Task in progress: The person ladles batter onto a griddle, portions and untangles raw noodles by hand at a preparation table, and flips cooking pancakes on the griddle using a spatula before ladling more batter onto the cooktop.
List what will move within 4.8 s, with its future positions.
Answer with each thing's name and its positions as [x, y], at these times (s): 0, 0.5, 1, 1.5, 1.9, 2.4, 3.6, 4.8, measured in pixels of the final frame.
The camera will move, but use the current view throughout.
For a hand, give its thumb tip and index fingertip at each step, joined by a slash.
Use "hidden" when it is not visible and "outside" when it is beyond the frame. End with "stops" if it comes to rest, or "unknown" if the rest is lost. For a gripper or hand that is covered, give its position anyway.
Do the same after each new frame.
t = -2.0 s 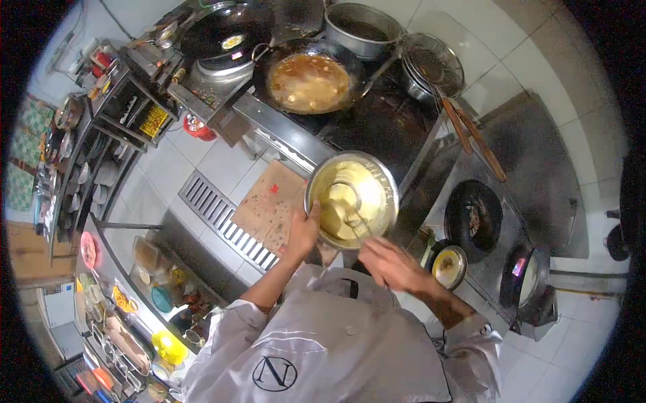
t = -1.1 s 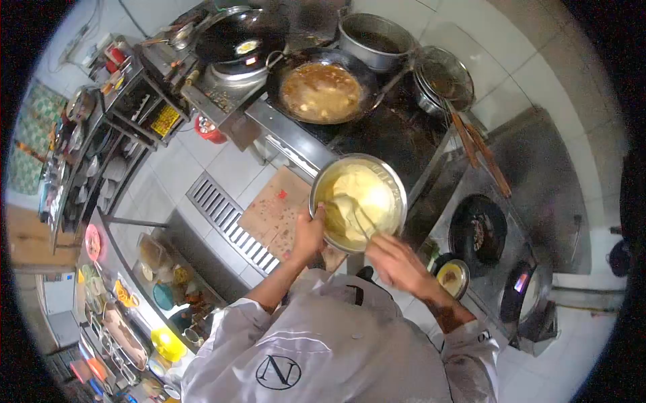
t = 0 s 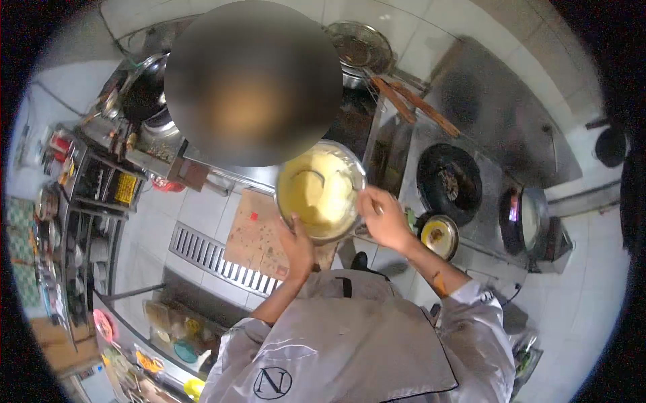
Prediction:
steel bowl of batter: [320, 190] [341, 185] [353, 178] [347, 172] [344, 172] [342, 171] [293, 190] [303, 156]
metal ladle: [345, 188] [367, 194] [367, 187] [352, 198] [367, 185] [364, 196] [310, 220] [335, 153]
left hand: [295, 214]/[287, 205] [302, 190]/[295, 178] [323, 187]/[308, 172] [318, 186]/[303, 174] [317, 191]/[300, 177] [305, 189]/[293, 177] [265, 210]/[253, 195] [269, 178]/[258, 169]
right hand: [362, 197]/[362, 207] [384, 231]/[380, 219] [384, 209]/[384, 209] [370, 229]/[370, 223] [379, 214]/[380, 211] [382, 239]/[380, 236] [323, 249]/[325, 248] [369, 125]/[382, 146]

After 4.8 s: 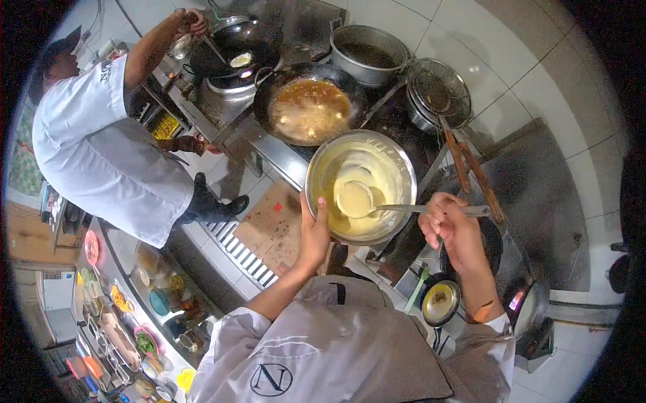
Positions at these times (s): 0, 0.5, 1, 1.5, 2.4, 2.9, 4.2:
steel bowl of batter: [360, 187] [359, 189] [359, 188] [364, 176] [300, 196] [291, 206] [290, 211]
metal ladle: [399, 208] [424, 180] [414, 173] [413, 165] [412, 160] [407, 163] [397, 171]
left hand: [321, 196]/[311, 181] [322, 194]/[315, 182] [324, 191]/[319, 181] [331, 180]/[323, 171] [267, 212]/[259, 204] [257, 223]/[250, 215] [257, 225]/[249, 216]
right hand: [441, 196]/[443, 221] [482, 164]/[483, 193] [442, 162]/[444, 182] [436, 152]/[437, 174] [421, 157]/[416, 169] [413, 167]/[411, 175] [397, 187]/[398, 186]

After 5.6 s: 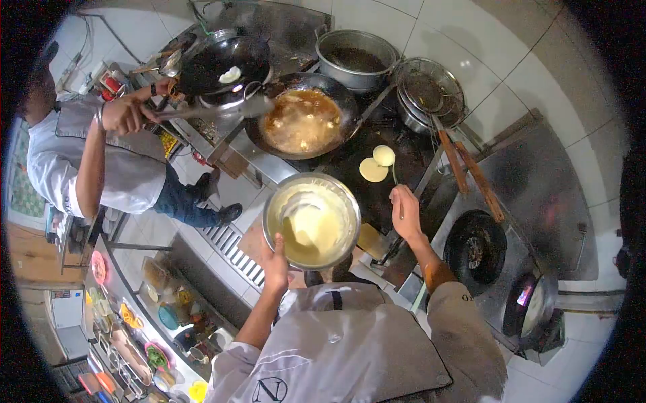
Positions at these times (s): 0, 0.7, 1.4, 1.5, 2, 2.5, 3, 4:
steel bowl of batter: [312, 221] [369, 191] [357, 189] [360, 182] [317, 191] [303, 207] [301, 209] [334, 198]
metal ladle: [394, 176] [389, 199] [387, 208] [401, 193] [412, 172] [395, 177] [393, 182] [401, 166]
left hand: [279, 232]/[271, 221] [343, 202]/[329, 182] [327, 199]/[313, 186] [331, 194]/[316, 184] [290, 210]/[274, 204] [271, 227]/[261, 215] [267, 229]/[256, 219] [310, 212]/[286, 200]
right hand: [395, 190]/[395, 192] [397, 221]/[396, 219] [420, 204]/[415, 222] [439, 190]/[432, 210] [425, 172]/[417, 184] [399, 195]/[398, 192] [396, 201]/[396, 198] [436, 177]/[431, 183]

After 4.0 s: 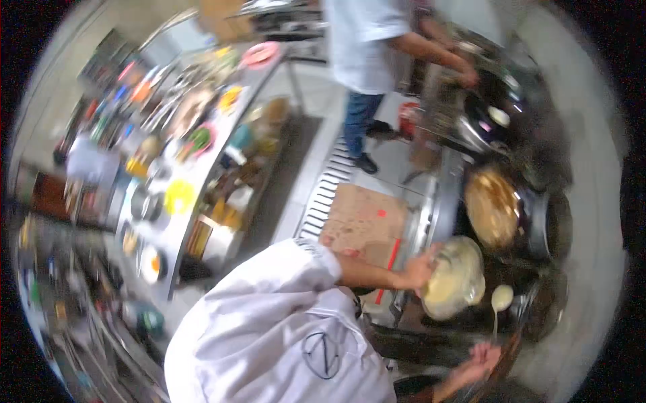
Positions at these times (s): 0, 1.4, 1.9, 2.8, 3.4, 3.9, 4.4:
steel bowl of batter: [452, 278] [165, 235] [162, 207] [162, 200] stops
metal ladle: [496, 322] [176, 191] stops
yellow plastic bowl: [180, 196] [175, 171] [162, 149] stops
white bowl with egg yolk: [152, 264] [152, 264] [152, 264] [152, 264] [152, 264] [145, 265] [132, 243]
left hand: [436, 263]/[439, 239] [159, 251]/[161, 252] [156, 221]/[162, 224] [286, 317]/[291, 312] [197, 310]/[197, 300] [147, 277]/[145, 273] [136, 264]/[132, 260]
right hand: [493, 351]/[487, 349] [175, 173]/[177, 172] [168, 160]/[171, 160] [291, 392]/[292, 391] [270, 344]/[273, 337] [161, 234]/[170, 233] [174, 203]/[178, 204]

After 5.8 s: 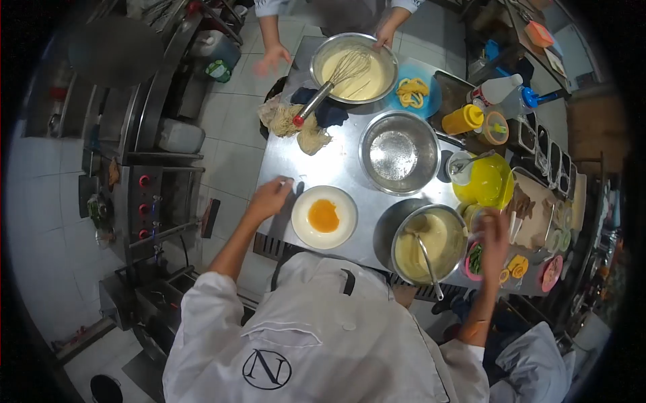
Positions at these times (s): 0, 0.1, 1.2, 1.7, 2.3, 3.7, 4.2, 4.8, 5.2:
raw noodle bundle: [286, 120] [286, 120] [286, 120] [284, 152] [264, 187] [263, 206] [252, 197] [268, 188] [265, 187]
raw noodle bundle: [271, 113] [271, 113] [283, 208] stops
raw noodle bundle: [313, 139] [313, 139] [319, 178] [339, 140] stops
left hand: [291, 182]/[289, 185] [301, 185]/[302, 190] [279, 209]/[277, 190] [288, 165]/[281, 158] [270, 184]/[275, 169] [263, 188]/[273, 179] [259, 178]/[264, 178] [272, 176]/[280, 176] [274, 173]/[284, 171]
right hand: [484, 218]/[486, 210] [441, 223]/[445, 212] [306, 182]/[318, 163] [292, 133]/[306, 126] [280, 167]/[288, 176] [278, 197]/[280, 186] [275, 185]/[280, 184] [287, 178]/[292, 178] [280, 182]/[283, 171]

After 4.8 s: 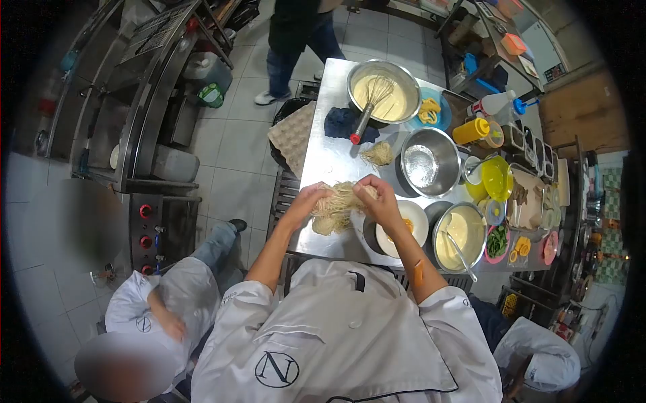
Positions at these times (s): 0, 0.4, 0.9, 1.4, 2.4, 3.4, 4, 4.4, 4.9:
left hand: [330, 189]/[334, 189] [334, 185]/[342, 183] [329, 202]/[333, 186] [326, 192]/[333, 185] [325, 202]/[330, 191] [310, 220]/[317, 214] [338, 227]/[335, 203] [328, 210]/[321, 198] [324, 205]/[331, 203]
right hand: [354, 189]/[356, 189] [350, 192]/[349, 182] [348, 200]/[351, 190] [349, 199]/[354, 187] [347, 196]/[355, 190] [352, 203]/[353, 187] [347, 214]/[337, 185] [353, 210]/[359, 203] [339, 224]/[338, 203]

